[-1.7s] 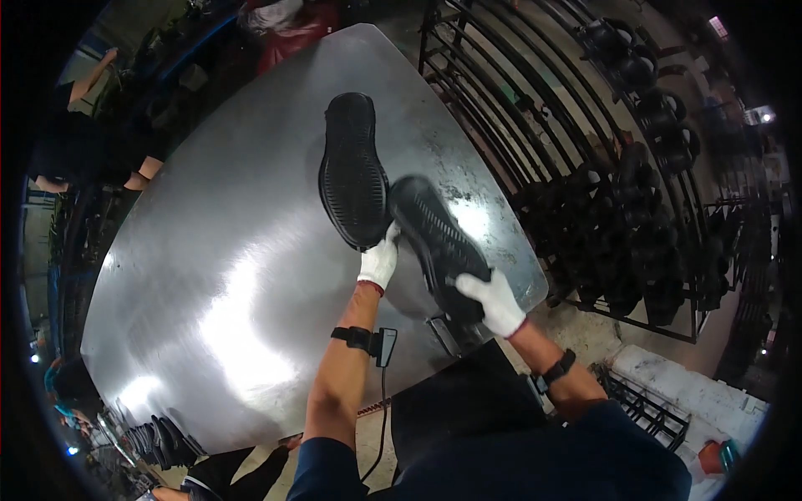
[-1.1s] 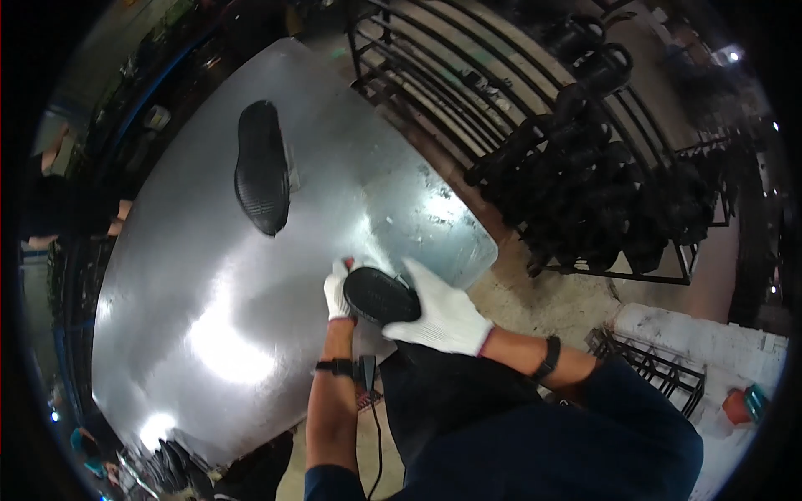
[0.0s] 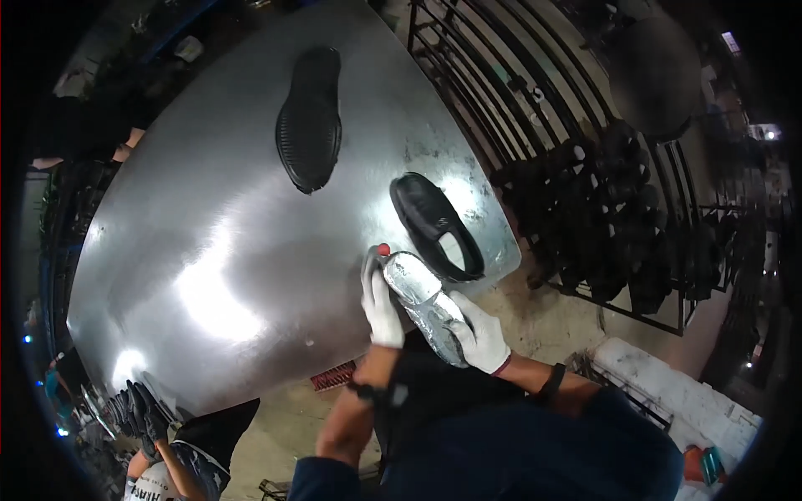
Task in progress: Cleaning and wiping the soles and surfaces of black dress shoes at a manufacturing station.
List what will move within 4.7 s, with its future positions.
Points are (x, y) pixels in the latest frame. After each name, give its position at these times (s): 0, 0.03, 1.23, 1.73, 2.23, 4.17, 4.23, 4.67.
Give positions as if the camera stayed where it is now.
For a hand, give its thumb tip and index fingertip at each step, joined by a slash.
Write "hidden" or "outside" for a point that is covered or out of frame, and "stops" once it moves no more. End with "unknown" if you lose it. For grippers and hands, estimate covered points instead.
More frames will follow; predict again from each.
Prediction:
black dress shoe: (439, 228) (439, 228) (439, 228) (439, 228) (439, 228) (492, 181) (511, 170) (685, 206)
black dress shoe: (309, 119) (309, 119) (426, 278) (482, 357) (387, 211) (445, 211) (460, 203) (681, 169)
left hand: (379, 270)/(383, 250) (383, 280)/(387, 255) (395, 233)/(388, 237) (406, 331)/(405, 315) (352, 231)/(366, 242) (237, 308)/(251, 293) (262, 312)/(269, 299) (298, 287)/(314, 287)
right hand: (452, 322)/(452, 293) (454, 317)/(454, 288) (424, 313)/(453, 256) (479, 400)/(481, 392) (440, 279)/(448, 241) (469, 229)/(473, 227) (486, 224)/(489, 218) (690, 179)/(693, 185)

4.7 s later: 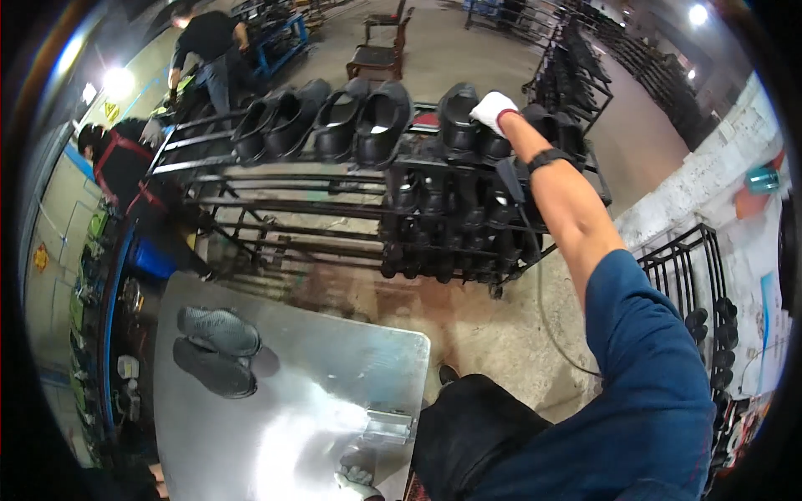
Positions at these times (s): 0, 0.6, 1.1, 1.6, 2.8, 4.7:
black dress shoe: (494, 135) (348, 143) (348, 143) hidden hidden hidden
black dress shoe: (459, 119) (317, 140) (317, 140) hidden hidden hidden
black dress shoe: (219, 331) (232, 315) (356, 423) (321, 439) (297, 396) (297, 396)
black dress shoe: (214, 368) (214, 368) (214, 368) (214, 368) (214, 368) (317, 414)
silver metal shoe last: hidden hidden hidden hidden (295, 474) outside
left hand: (336, 471)/(347, 462) (347, 462)/(357, 457) (307, 406)/(311, 402) (301, 411)/(309, 401) (312, 465)/(311, 447) (315, 424)/(321, 419)
right hand: (475, 112)/(485, 107) (231, 330)/(233, 330) (378, 437)/(367, 417) (339, 455)/(309, 424) (313, 423)/(308, 402) (378, 406)/(362, 372)

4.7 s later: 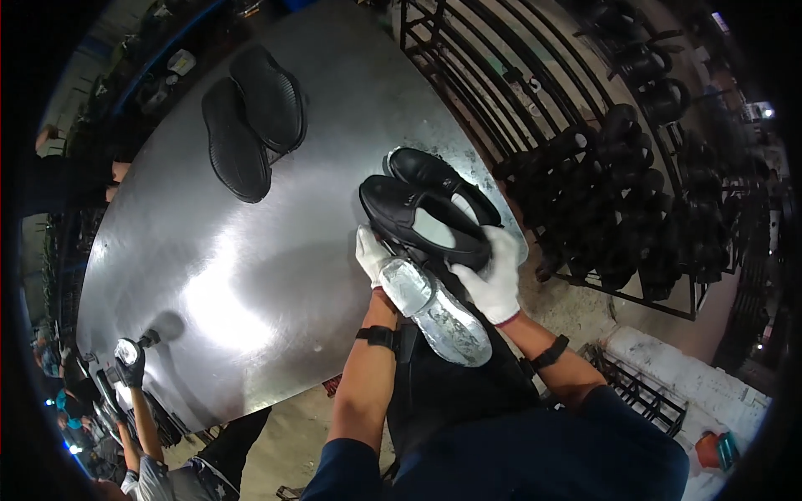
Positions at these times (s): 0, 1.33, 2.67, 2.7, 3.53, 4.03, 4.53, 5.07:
black dress shoe: (445, 183) (501, 179) hidden hidden hidden hidden hidden hidden
black dress shoe: (424, 222) (485, 201) hidden hidden hidden hidden hidden hidden
black dress shoe: (267, 98) (267, 98) (294, 94) (298, 97) (397, 267) (530, 300) (449, 198) (449, 198)
black dress shoe: (236, 140) (236, 140) (236, 140) (236, 140) (236, 140) (236, 140) (236, 140) (254, 132)
silver metal shoe last: hidden hidden hidden hidden hidden (444, 311) (434, 300) (184, 320)
left hand: (367, 227)/(374, 227) (396, 245)/(366, 223) (377, 236)/(367, 221) (373, 234)/(363, 221) (385, 230)/(376, 226) (382, 247)/(368, 228) (400, 275)/(404, 258) (210, 327)/(214, 305)
right hand: (463, 268)/(490, 228) (506, 201)/(507, 203) (301, 100)/(301, 111) (305, 103)/(309, 114) (404, 299)/(409, 238) (533, 324)/(553, 312) (473, 298)/(468, 282) (254, 133)/(261, 141)

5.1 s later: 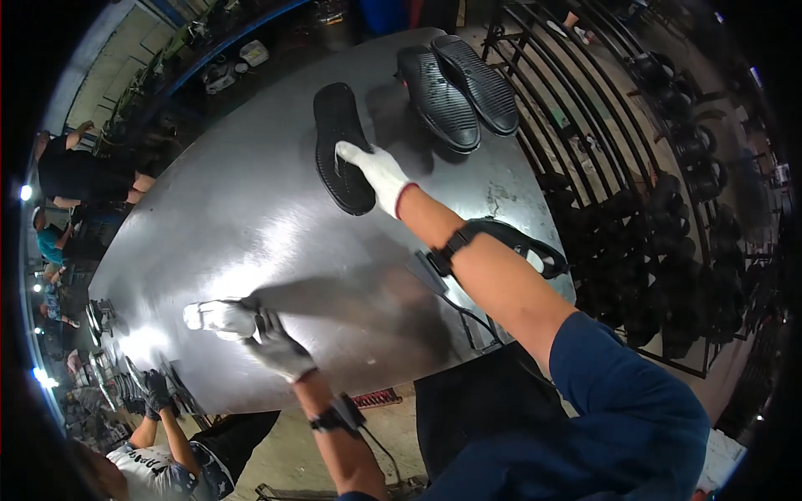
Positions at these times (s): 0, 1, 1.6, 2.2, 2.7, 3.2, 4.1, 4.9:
black dress shoe: (518, 247) (518, 247) (518, 247) (518, 247) (506, 222) (527, 233) (531, 160) hidden
black dress shoe: (343, 148) (480, 308) (511, 292) (522, 273) (499, 270) (511, 276) (514, 156) hidden
silver metal shoe last: (223, 317) (158, 328) (158, 328) (158, 328) (158, 328) (158, 328) hidden hidden
silver metal shoe last: hidden hidden (489, 342) (496, 345) (495, 340) (228, 319) hidden (189, 317)
left hand: (257, 329)/(261, 308) (442, 260)/(444, 252) (429, 263)/(435, 261) (453, 271)/(453, 273) (490, 333)/(483, 309) (251, 333)/(260, 300) (466, 248)/(454, 225) (465, 230)/(459, 216)
right hand: (345, 149)/(344, 157) (469, 328)/(482, 280) (541, 324)/(570, 290) (488, 347)/(504, 300) (524, 263)/(522, 251) (542, 280)/(541, 273) (530, 158)/(529, 163) (485, 94)/(471, 96)

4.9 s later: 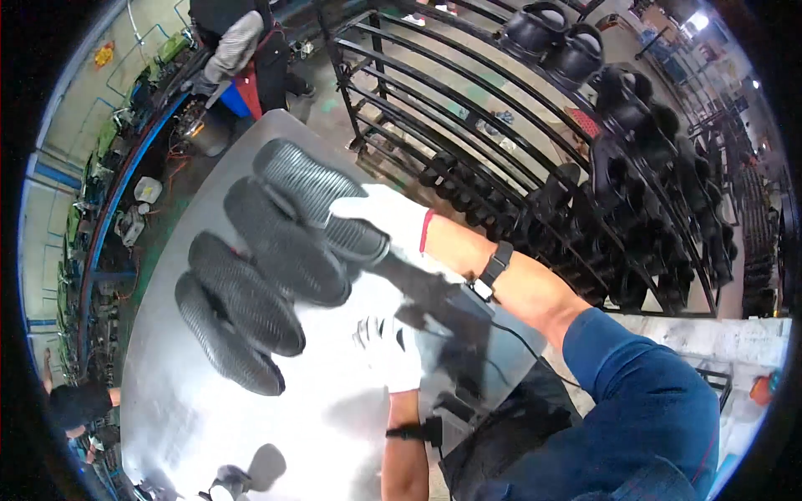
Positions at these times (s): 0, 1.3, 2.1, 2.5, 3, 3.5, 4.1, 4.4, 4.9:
black dress shoe: (320, 200) (420, 425) (474, 395) (474, 395) (474, 395) (474, 395) (474, 395) (474, 395) (432, 330)
black dress shoe: (286, 240) (286, 240) (286, 240) (286, 240) (353, 320) (409, 420) (562, 416) (439, 357) (430, 344)
silver metal shoe last: hidden hidden (466, 422) (327, 436) outside stops
silver metal shoe last: hidden hidden hidden hidden hidden hidden (472, 450) (472, 450) (382, 456)
left hand: (402, 334)/(390, 322) (383, 369)/(396, 361) (405, 394)/(413, 377) (306, 469)/(307, 447) (356, 390)/(335, 378) (385, 366)/(392, 359) (382, 408)/(367, 390) (402, 387)/(401, 375) (356, 458)/(352, 432)
right hand: (336, 216)/(327, 214) (427, 438)/(411, 401) (505, 424)/(497, 400) (358, 340)/(370, 293) (379, 336)/(372, 314) (426, 440)/(413, 400) (557, 442)/(596, 421) (490, 389)/(494, 355) (461, 328)/(465, 323)

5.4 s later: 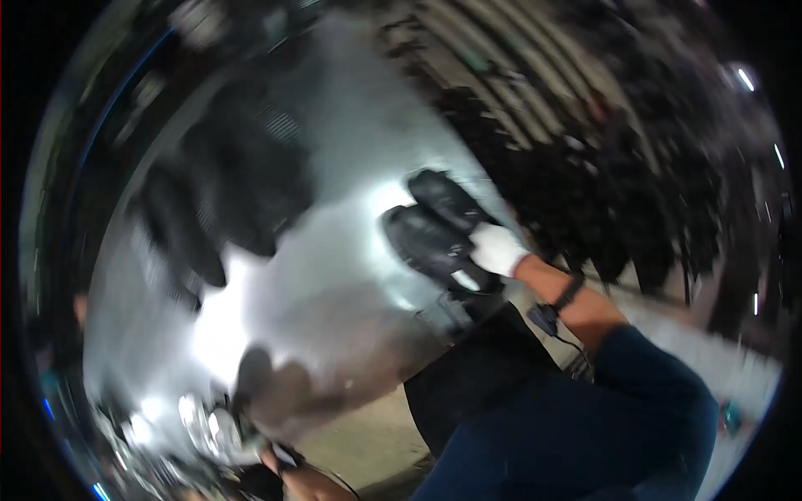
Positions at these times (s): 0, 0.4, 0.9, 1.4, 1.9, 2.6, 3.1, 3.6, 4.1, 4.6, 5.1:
black dress shoe: (449, 203) (535, 120) (535, 123) hidden hidden hidden hidden hidden hidden hidden hidden
black dress shoe: (432, 248) (494, 136) (508, 120) hidden hidden hidden hidden hidden hidden hidden hidden
black dress shoe: (269, 144) (269, 144) (269, 144) (269, 144) (269, 144) (269, 144) (333, 211) (442, 315) (488, 369) (450, 227) (450, 227)
black dress shoe: (229, 188) (229, 188) (229, 188) (229, 188) (244, 233) (330, 279) (274, 253) (246, 253) stops
silver metal shoe last: hidden hidden hidden hidden hidden hidden hidden hidden hidden (454, 344) (365, 348)
left hand: (291, 479)/(289, 455) (288, 359)/(309, 354) (295, 356)/(310, 347) (315, 345)/(322, 340) (319, 303)/(306, 296) (276, 285)/(280, 264) (271, 278)/(269, 257) (384, 260)/(386, 257) (434, 333)/(427, 313) (369, 270)/(378, 257) (358, 341)/(356, 318)
right hand: (474, 247)/(475, 242) (502, 142)/(506, 151) (524, 127)/(529, 132) (424, 178)/(414, 180) (292, 247)/(294, 253) (334, 249)/(337, 215) (371, 245)/(363, 246) (472, 357)/(465, 316) (488, 395)/(494, 383) (507, 319)/(517, 291) (385, 319)/(372, 291)

